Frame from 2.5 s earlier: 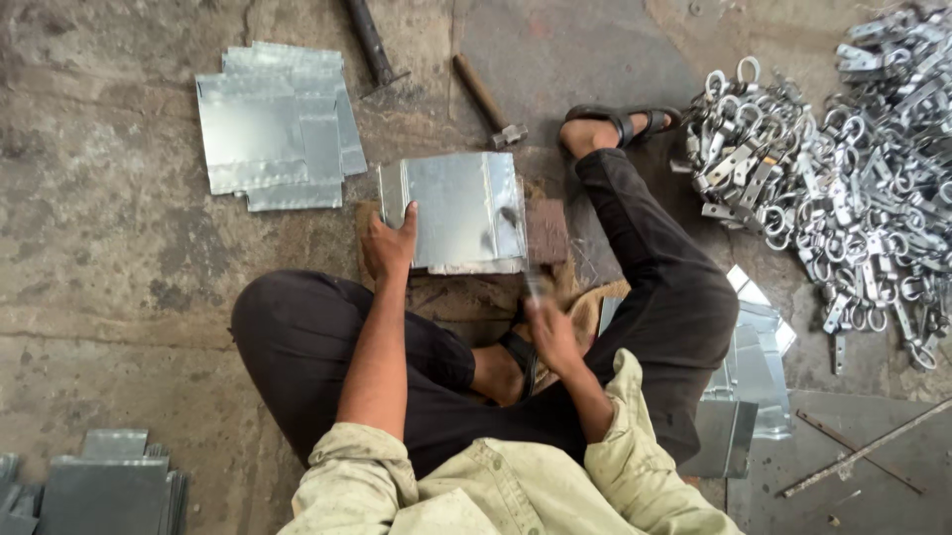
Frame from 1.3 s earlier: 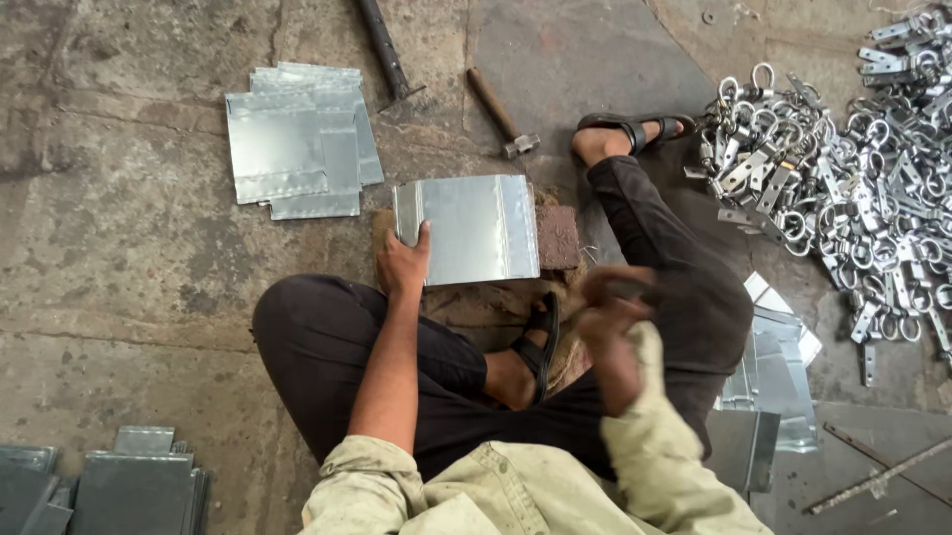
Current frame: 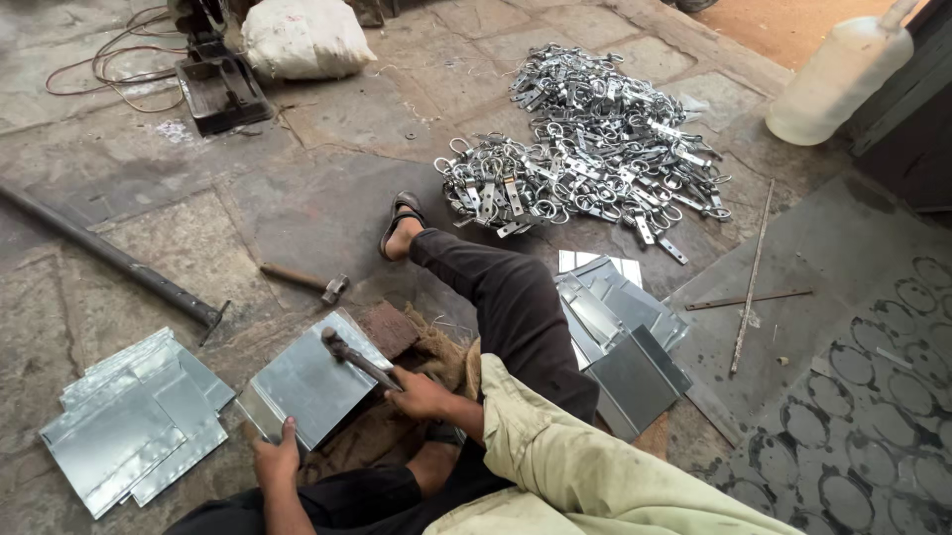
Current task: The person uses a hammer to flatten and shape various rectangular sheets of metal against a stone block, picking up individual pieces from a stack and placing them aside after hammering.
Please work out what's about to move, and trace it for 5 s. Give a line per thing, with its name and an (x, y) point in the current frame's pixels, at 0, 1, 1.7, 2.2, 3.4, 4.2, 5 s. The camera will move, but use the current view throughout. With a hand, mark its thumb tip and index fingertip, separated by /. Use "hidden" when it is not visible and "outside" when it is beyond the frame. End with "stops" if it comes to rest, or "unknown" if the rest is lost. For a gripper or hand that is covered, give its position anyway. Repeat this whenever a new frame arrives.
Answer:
ball-peen hammer with dark handle: (364, 364) (364, 376) (390, 317) (360, 335) (393, 297) (369, 341) (384, 359)
left hand: (292, 407)/(254, 427) (290, 407)/(256, 422) (294, 392)/(258, 424) (294, 395)/(260, 424) (280, 384)/(243, 419) (272, 387)/(235, 424) (272, 393)/(242, 428)
right hand: (384, 393)/(386, 369) (389, 398)/(407, 400) (409, 350)/(414, 364) (385, 347)/(391, 342) (402, 335)/(406, 348) (391, 367)/(404, 374) (404, 379)/(414, 382)

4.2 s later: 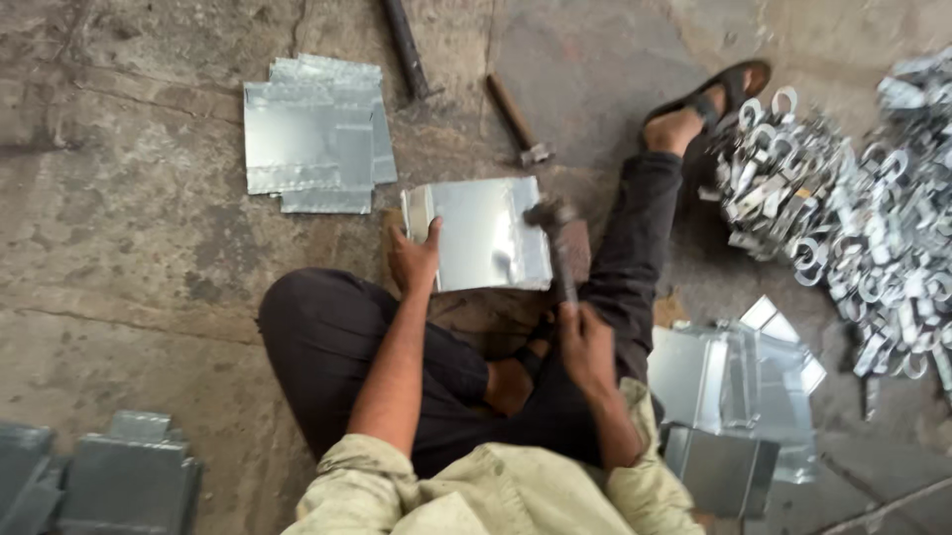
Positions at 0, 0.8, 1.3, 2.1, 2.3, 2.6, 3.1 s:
ball-peen hammer with dark handle: (562, 263) (558, 286) (555, 294) (594, 294) (588, 295) (592, 291) (580, 287)
shiny metal sheet with folded edges: (476, 233) (473, 232) (470, 231) (503, 249) (511, 265) (522, 263) (476, 271)
left hand: (441, 220)/(391, 223) (435, 224)/(391, 228) (431, 222)/(386, 220) (532, 334)/(537, 344) (508, 279)/(482, 262) (500, 234)/(467, 185) (435, 262)/(384, 239)
right hand: (566, 304)/(566, 315) (564, 321)/(565, 326) (569, 329)/(575, 344) (599, 305)/(582, 328) (596, 305)/(578, 329) (602, 302)/(581, 323) (575, 329)/(566, 334)

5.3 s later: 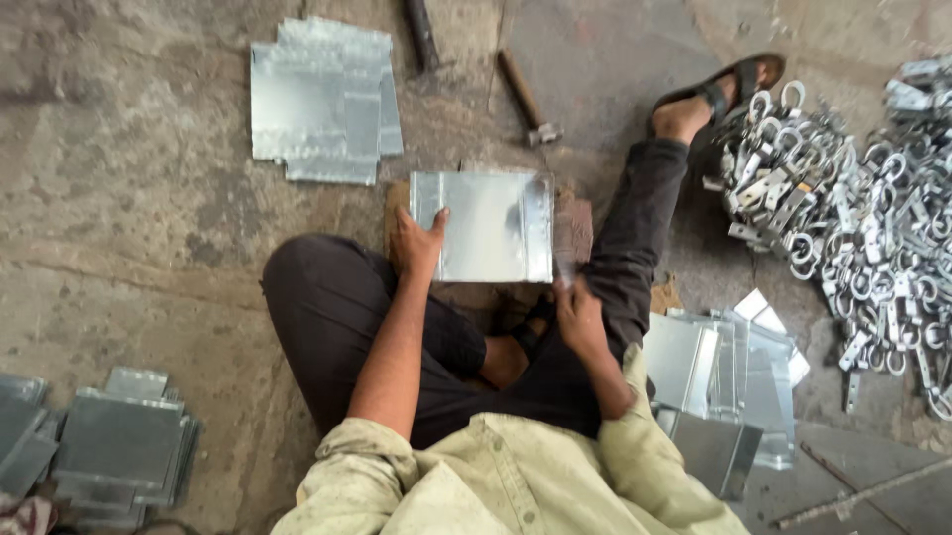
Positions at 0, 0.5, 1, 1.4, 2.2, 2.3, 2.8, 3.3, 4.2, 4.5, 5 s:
ball-peen hammer with dark handle: (565, 253) (824, 338) (775, 281) (548, 247) (615, 199) (715, 179) (571, 237) (630, 265) (609, 249) (841, 419) (686, 251)
shiny metal sheet with folded edges: (480, 226) (481, 227) (479, 222) (485, 219) (484, 212) (487, 215) (485, 217) (484, 207) (478, 208) stops
left hand: (448, 213)/(403, 210) (444, 213)/(405, 216) (443, 210)/(398, 212) (452, 206)/(397, 204) (450, 200)/(399, 198) (451, 201)/(402, 198) (456, 204)/(398, 195) (455, 197)/(406, 193) (445, 194)/(394, 188) stops
right hand: (592, 278)/(584, 277) (710, 310)/(680, 281) (736, 308)/(710, 292) (576, 286)/(573, 295) (621, 272)/(607, 289) (692, 289)/(661, 297) (581, 293)/(577, 304) (624, 315)/(600, 323) (613, 314)/(609, 332) (736, 385)/(714, 354) (662, 327)/(639, 330)

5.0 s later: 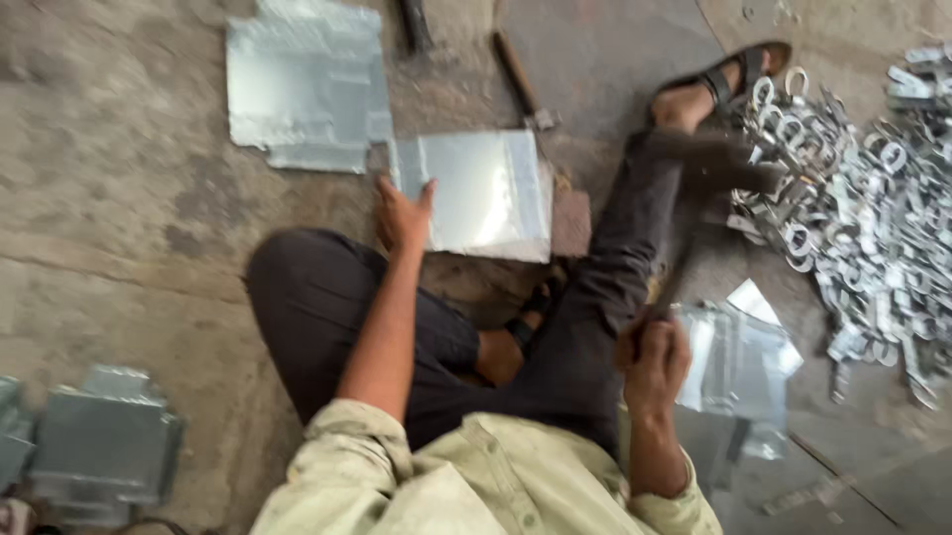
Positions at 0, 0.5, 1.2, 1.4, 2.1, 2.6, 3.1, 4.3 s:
ball-peen hammer with dark handle: (687, 245) (550, 269) (562, 241) (608, 224) (530, 257) (700, 223) (600, 197) (626, 201)
shiny metal sheet with folded edges: (467, 190) (473, 186) (496, 179) (513, 179) (470, 239) (509, 195) (501, 204) (488, 171)
left hand: (436, 180)/(382, 174) (438, 181)/(387, 176) (454, 181)/(396, 164) (465, 179)/(403, 153) (446, 194)/(387, 172) (463, 184)/(408, 167) (455, 184)/(398, 163) (444, 156)/(392, 148)
right hand: (662, 323)/(638, 325) (566, 318)/(570, 333) (575, 286)/(569, 301) (607, 281)/(590, 298) (585, 265)/(574, 269) (673, 273)/(651, 264) (612, 260)/(601, 270) (596, 245)/(585, 253)

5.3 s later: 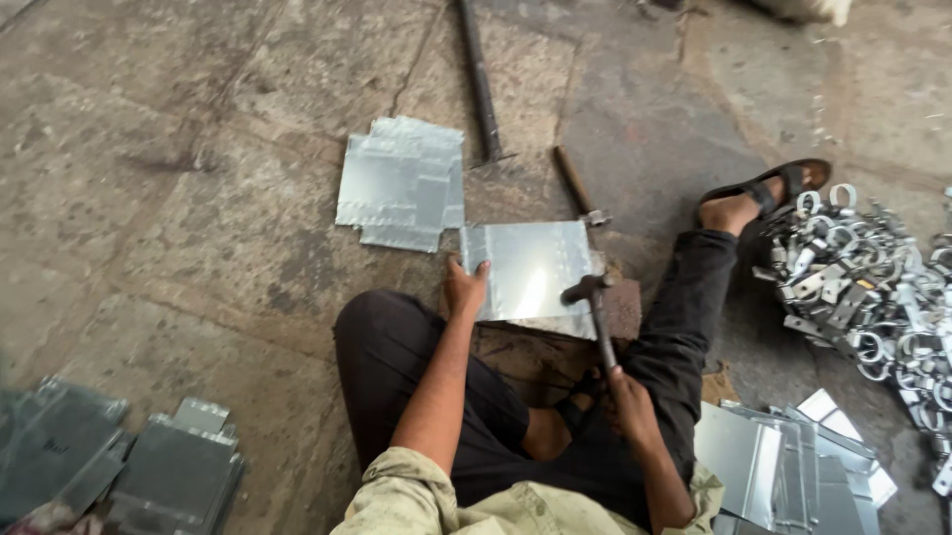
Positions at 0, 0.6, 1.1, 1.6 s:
ball-peen hammer with dark handle: (599, 327) (609, 323) (586, 323) (569, 308)
shiny metal sheet with folded edges: (527, 270) (405, 153) (412, 178) (412, 178)
metal sheet with raised flanges: (732, 462) (732, 462) (732, 462) (703, 417)
left hand: (488, 258)/(454, 254) (402, 206)/(371, 213) (478, 276)/(460, 257) (470, 283)/(463, 270)
right hand: (616, 370)/(606, 387) (597, 369)/(603, 365) (656, 378)/(665, 366) (725, 449)/(772, 459)

